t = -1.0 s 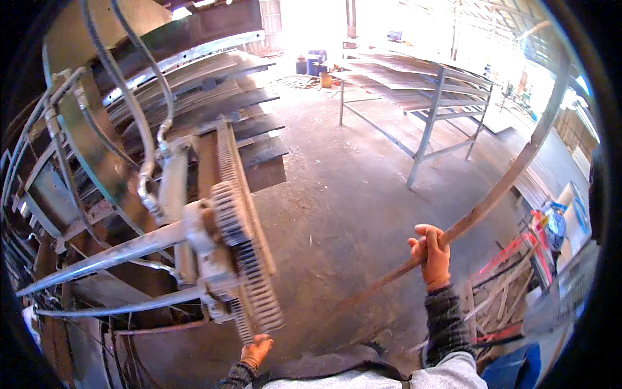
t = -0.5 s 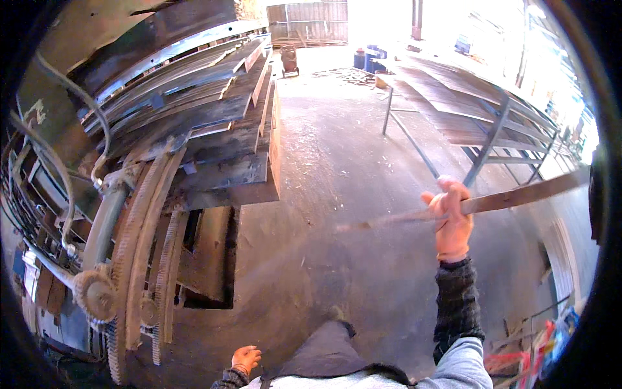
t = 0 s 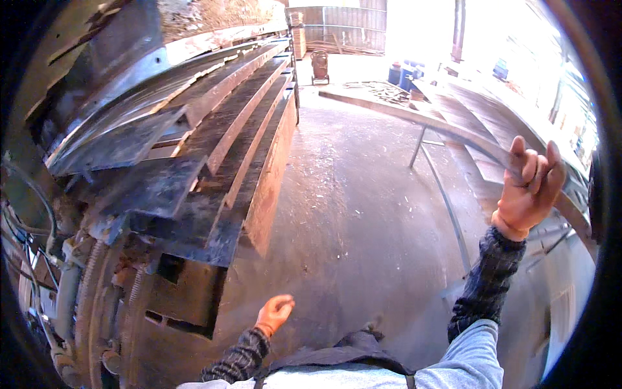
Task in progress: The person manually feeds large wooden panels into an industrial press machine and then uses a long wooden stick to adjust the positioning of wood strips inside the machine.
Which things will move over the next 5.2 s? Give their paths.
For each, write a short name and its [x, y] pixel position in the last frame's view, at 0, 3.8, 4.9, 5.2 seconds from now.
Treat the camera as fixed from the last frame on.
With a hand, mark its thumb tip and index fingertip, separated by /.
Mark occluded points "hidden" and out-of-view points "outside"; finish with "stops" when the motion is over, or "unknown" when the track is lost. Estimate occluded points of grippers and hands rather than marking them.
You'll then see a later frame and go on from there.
long wooden stick: [491, 151] [292, 68] [242, 222] outside
left hand: [285, 307]/[285, 300] [325, 123]/[317, 116] [342, 349]/[326, 363] outside
right hand: [541, 163]/[543, 139] [352, 33]/[351, 29] [232, 252]/[241, 277] outside

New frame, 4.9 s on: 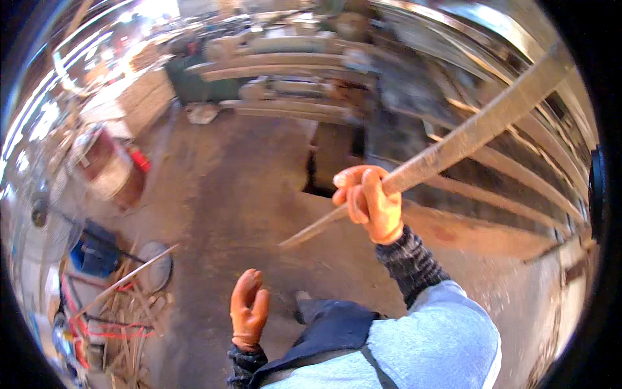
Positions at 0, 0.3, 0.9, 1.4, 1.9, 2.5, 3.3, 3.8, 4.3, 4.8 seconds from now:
long wooden stick: [403, 177] [272, 145] [232, 115] [220, 79] [248, 87] [256, 83] [280, 52] [278, 44] [267, 47] [270, 45]
left hand: [263, 293]/[252, 273] [180, 278]/[171, 267] [149, 170]/[148, 163] [162, 129]/[153, 123] [169, 134]/[169, 135] [207, 110]/[202, 114] [273, 40]/[272, 44] [275, 33]/[273, 36] [259, 36]/[258, 36] [264, 31]/[261, 29]
right hand: [368, 168]/[344, 182] [200, 146]/[197, 154] [182, 115]/[180, 121] [187, 67]/[182, 73] [232, 52]/[227, 57] [252, 56]/[251, 60] [308, 49]/[306, 52] [312, 40]/[310, 42] [304, 33]/[303, 36] [302, 29]/[302, 32]

